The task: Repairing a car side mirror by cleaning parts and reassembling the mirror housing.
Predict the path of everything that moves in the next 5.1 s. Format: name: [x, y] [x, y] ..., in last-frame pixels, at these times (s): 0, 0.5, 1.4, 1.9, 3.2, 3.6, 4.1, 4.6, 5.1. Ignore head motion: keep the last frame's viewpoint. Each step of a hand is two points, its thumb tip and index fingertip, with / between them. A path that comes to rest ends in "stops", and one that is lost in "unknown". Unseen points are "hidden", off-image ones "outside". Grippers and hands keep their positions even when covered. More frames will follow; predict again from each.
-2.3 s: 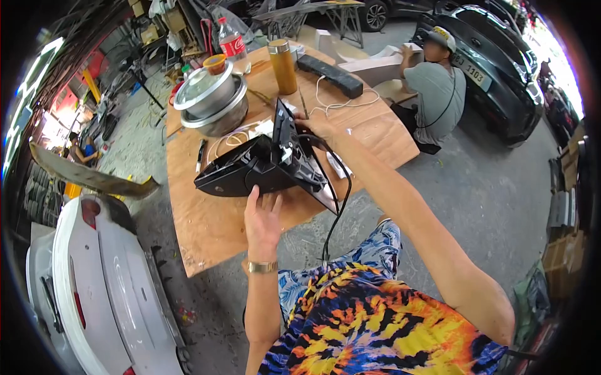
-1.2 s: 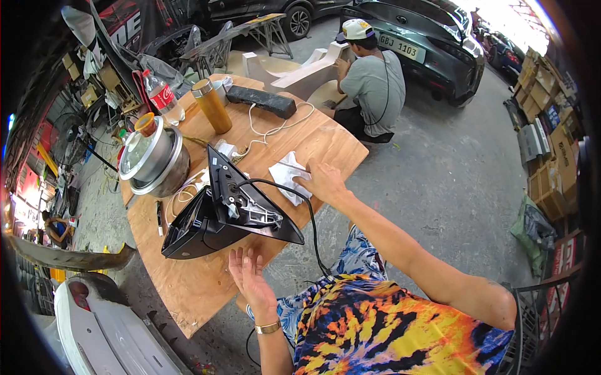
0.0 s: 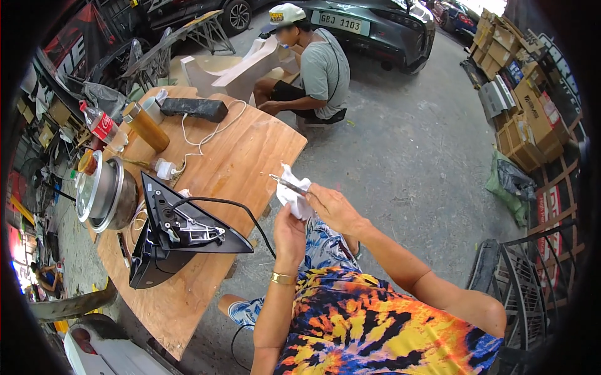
crumpled white tissue: [293, 192] [315, 196] [336, 173] [334, 185] [335, 202] [329, 199] [310, 200] [313, 203] [295, 187]
thin metal knife: [295, 188] [310, 177] [393, 224] [354, 171] [351, 189] [343, 201] [340, 192] [334, 205] [372, 217]
left hand: [287, 206]/[295, 195] [317, 201]/[320, 203] [339, 165]/[341, 166] [333, 191]/[337, 183] [337, 202]/[341, 202] [332, 197]/[336, 199] [304, 198]/[311, 195] [318, 199]/[323, 200] [304, 184]/[310, 187]
right hand: [310, 194]/[313, 194] [320, 211]/[322, 221] [383, 241]/[376, 246] [345, 194]/[343, 206] [344, 205]/[339, 212] [337, 208]/[334, 216] [344, 199]/[341, 203] [328, 210]/[329, 211] [369, 228]/[369, 232]

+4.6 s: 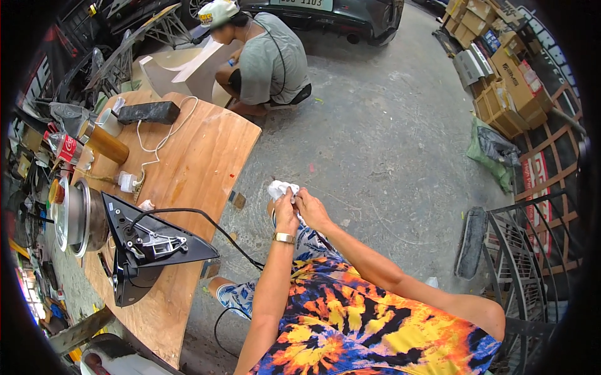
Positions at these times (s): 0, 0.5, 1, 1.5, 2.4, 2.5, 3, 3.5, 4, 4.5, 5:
black car side mirror: [144, 250] [144, 250] [144, 250] [144, 250] [144, 250] [144, 250] [144, 250] [144, 250] [143, 251] [146, 251] [156, 259]
crumpled white tissue: [282, 190] [262, 176] [279, 176] [289, 182] [212, 86] [195, 115] [194, 137] stops
thin metal knife: [296, 196] [335, 210] [301, 199] [293, 161] [318, 203] [307, 200] [281, 228] [272, 217] [214, 208] [219, 201] [240, 224]
left hand: [286, 187]/[292, 187] [271, 172]/[277, 174] [280, 173]/[288, 172] [285, 181]/[298, 173] [213, 107]/[201, 106] [189, 121]/[166, 112] [262, 218]/[263, 219] [121, 325]/[133, 322] [125, 283]/[105, 242] [91, 272]/[112, 256] [103, 302]/[111, 273]
right hand: [297, 198]/[298, 198] [341, 214]/[342, 217] [311, 209]/[312, 208] [309, 180]/[307, 185] [333, 214]/[325, 227] [320, 210]/[312, 221] [300, 236]/[299, 245] [246, 229]/[245, 227] [200, 218]/[200, 206] [197, 216]/[196, 212] [222, 214]/[209, 224]

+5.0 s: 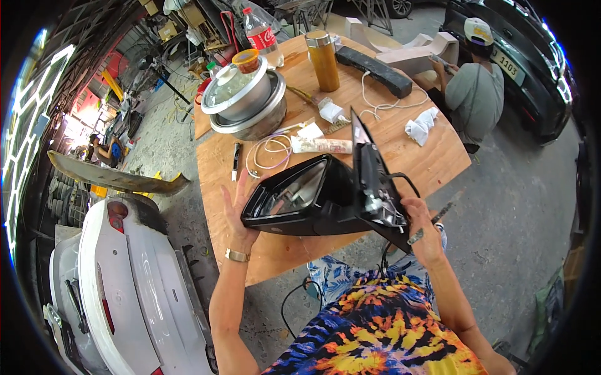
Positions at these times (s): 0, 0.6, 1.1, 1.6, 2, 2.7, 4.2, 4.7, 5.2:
black car side mirror: [329, 195] [440, 273] [397, 274] [394, 272] [396, 274] [398, 274] stops
thin metal knife: [431, 223] [514, 275] [453, 241] [443, 233] [447, 277] [430, 275] [423, 270] [424, 272] [431, 269]
left hand: [221, 187]/[251, 169] [353, 275]/[371, 250] [336, 274]/[336, 271] [403, 258]/[391, 254] [418, 256]/[395, 260] [418, 256]/[390, 260] [422, 256]/[396, 261] stops
right hand: [426, 206]/[403, 204] [513, 265]/[499, 264] [446, 234]/[434, 241] [434, 236]/[424, 242] [451, 278]/[449, 276] [438, 283]/[439, 279] [425, 272]/[429, 273] [427, 279]/[428, 275] [424, 281]/[426, 277]

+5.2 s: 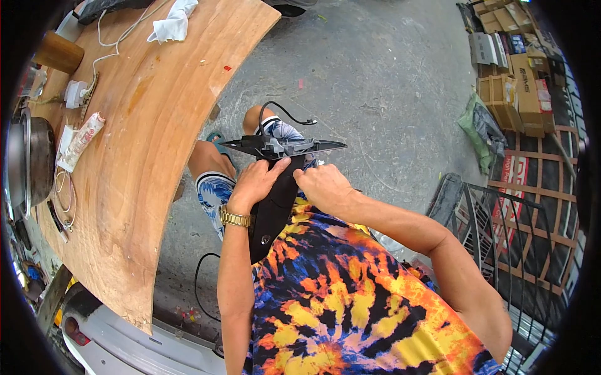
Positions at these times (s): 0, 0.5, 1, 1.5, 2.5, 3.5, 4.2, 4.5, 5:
thin metal knife: [308, 167] [315, 158] [299, 197] [295, 197] [304, 193] hidden hidden [299, 194] [294, 191]
left hand: [286, 160]/[265, 177] [283, 162]/[266, 173] [282, 161]/[262, 178] [287, 163]/[263, 182] [290, 163]/[266, 182] [282, 168]/[281, 161] [297, 160]/[275, 176] [298, 160]/[273, 178] [288, 160]/[266, 172]
right hand: [307, 186]/[308, 179] [305, 171]/[305, 169] [300, 198]/[301, 207] [295, 195]/[296, 208] [310, 197]/[314, 192] [306, 201]/[308, 195] [304, 197]/[310, 196] [298, 194]/[302, 203] [296, 189]/[296, 200]

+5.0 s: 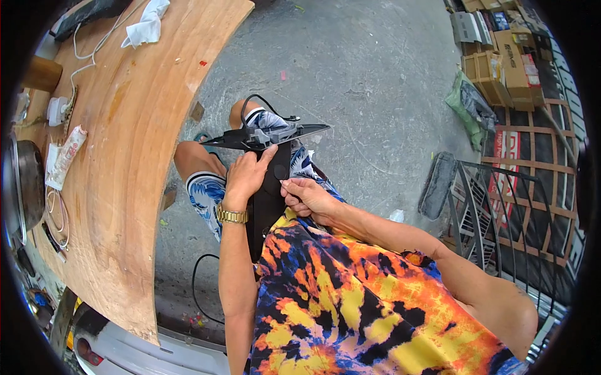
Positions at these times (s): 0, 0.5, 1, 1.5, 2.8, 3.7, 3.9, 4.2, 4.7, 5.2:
black car side mirror: [269, 187] [265, 186] [264, 187] [255, 177] [341, 104] [432, 10] [414, 23] [403, 31] [401, 25] [393, 35]
thin metal knife: [285, 184] [286, 186] [285, 180] [340, 190] [391, 132] [474, 80] [460, 85] [431, 83] [417, 70] [409, 68]
small round black cap: [280, 172] [279, 175] [406, 51] stops
left hand: [276, 152]/[255, 168] [283, 164]/[251, 169] [278, 168]/[247, 171] [272, 150]/[253, 156] [352, 74]/[332, 85] outside/[421, 14] [401, 1]/[396, 18] [392, 13]/[389, 30] [404, 21]/[396, 29] [385, 23]/[384, 37]
right hand: [286, 181]/[287, 193] [285, 190]/[285, 198] [287, 185]/[286, 192] [349, 197]/[342, 200] [393, 122]/[375, 131] [465, 70]/[462, 74] [453, 74]/[450, 78] [424, 79]/[423, 85] [409, 63]/[418, 71] [403, 64]/[409, 67]

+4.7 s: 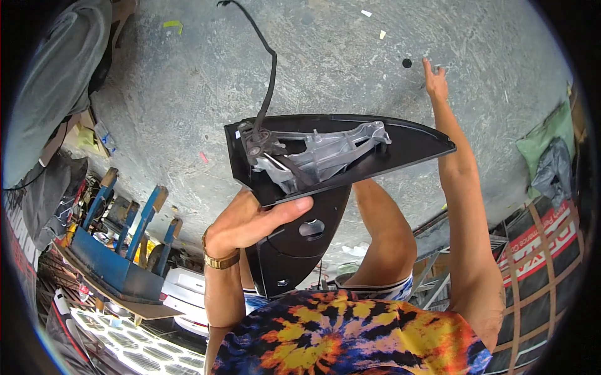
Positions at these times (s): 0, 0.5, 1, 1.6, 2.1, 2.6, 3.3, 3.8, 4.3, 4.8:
black car side mirror: [305, 192] [297, 188] [279, 211] outside outside hidden hidden hidden hidden hidden
thin metal knife: [437, 71] [422, 65] [415, 75] [463, 246] hidden hidden hidden hidden hidden hidden
small round black cap: [407, 63] [407, 63] [402, 79] [450, 334] hidden hidden hidden hidden hidden hidden
left hand: [305, 201]/[305, 178] [282, 140]/[299, 147] [251, 160]/[269, 152] outside/[213, 373] unknown
right hand: [423, 60]/[442, 67] [409, 57]/[423, 60] [404, 75]/[410, 77] [458, 222]/[449, 240] unknown

